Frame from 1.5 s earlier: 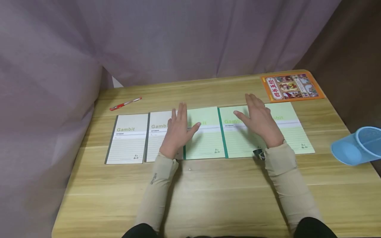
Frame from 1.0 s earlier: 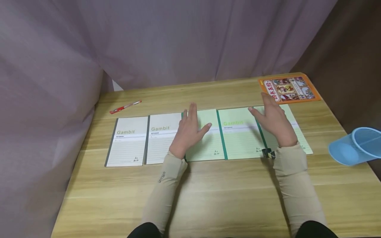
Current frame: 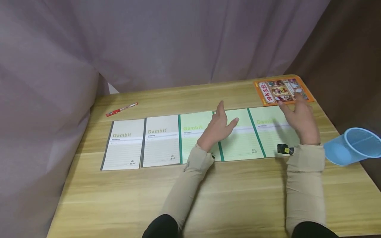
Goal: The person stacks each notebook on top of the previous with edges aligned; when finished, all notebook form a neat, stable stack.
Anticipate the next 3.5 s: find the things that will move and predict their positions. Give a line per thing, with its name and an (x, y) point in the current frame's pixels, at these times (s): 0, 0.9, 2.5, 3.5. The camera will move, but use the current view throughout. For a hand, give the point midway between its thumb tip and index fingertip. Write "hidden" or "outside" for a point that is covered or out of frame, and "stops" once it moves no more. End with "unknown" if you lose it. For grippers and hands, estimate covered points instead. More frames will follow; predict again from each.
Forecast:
green Gambit notebook: (276, 131) (276, 131) (274, 128) (271, 124)
left hand: (235, 109) (257, 123) (264, 130) (253, 123)
right hand: (295, 96) (293, 115) (300, 127) (293, 117)

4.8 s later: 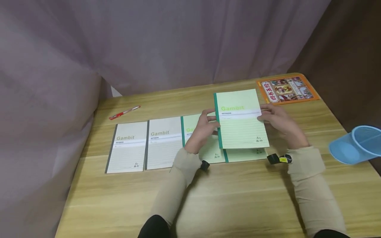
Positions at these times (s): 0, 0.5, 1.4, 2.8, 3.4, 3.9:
green Gambit notebook: (241, 118) (225, 122) (204, 132) (203, 137) stops
left hand: (222, 116) (208, 119) (190, 129) (189, 133) (189, 130) (197, 125)
right hand: (262, 112) (247, 117) (227, 125) (226, 131) (226, 128) (238, 123)

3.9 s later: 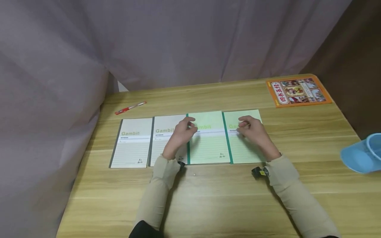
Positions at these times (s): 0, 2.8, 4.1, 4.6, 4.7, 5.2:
green Gambit notebook: (246, 136) (251, 131) (251, 123) (244, 122) (242, 122) (226, 125)
left hand: (202, 124) (238, 128) (233, 116) (225, 114) (223, 115) (210, 118)
right hand: (244, 124) (273, 127) (275, 120) (271, 129) (271, 132) (252, 123)

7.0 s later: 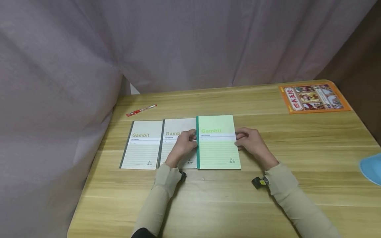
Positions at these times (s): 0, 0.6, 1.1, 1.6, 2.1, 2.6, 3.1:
left hand: (204, 137) (203, 137) (197, 135) (186, 134) (171, 137) (151, 137) (136, 139)
right hand: (241, 137) (241, 137) (238, 130) (222, 128) (202, 128) (186, 132) (172, 136)

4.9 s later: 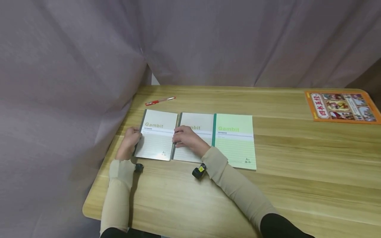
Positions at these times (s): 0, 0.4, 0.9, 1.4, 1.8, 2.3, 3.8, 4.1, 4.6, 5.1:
gray Gambit notebook: (157, 134) (155, 134) (159, 132) (167, 132) (173, 130) (185, 129) (218, 130) (224, 131) (234, 133) (235, 136)
left hand: (150, 134) (148, 134) (151, 131) (158, 131) (164, 129) (174, 128) (204, 131) (210, 131) (219, 133) (220, 136)
right hand: (180, 135) (180, 134) (181, 133) (189, 133) (195, 131) (208, 129) (243, 129) (250, 130) (259, 134) (260, 136)

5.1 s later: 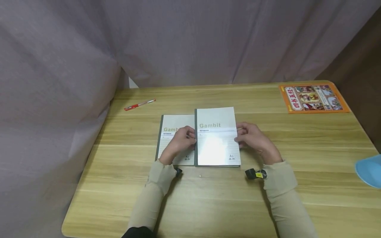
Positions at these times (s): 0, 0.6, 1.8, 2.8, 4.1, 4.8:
left hand: (202, 137) (202, 138) (191, 133) (168, 131) (164, 136) (166, 132)
right hand: (240, 133) (239, 138) (236, 129) (202, 124) (195, 132) (200, 128)

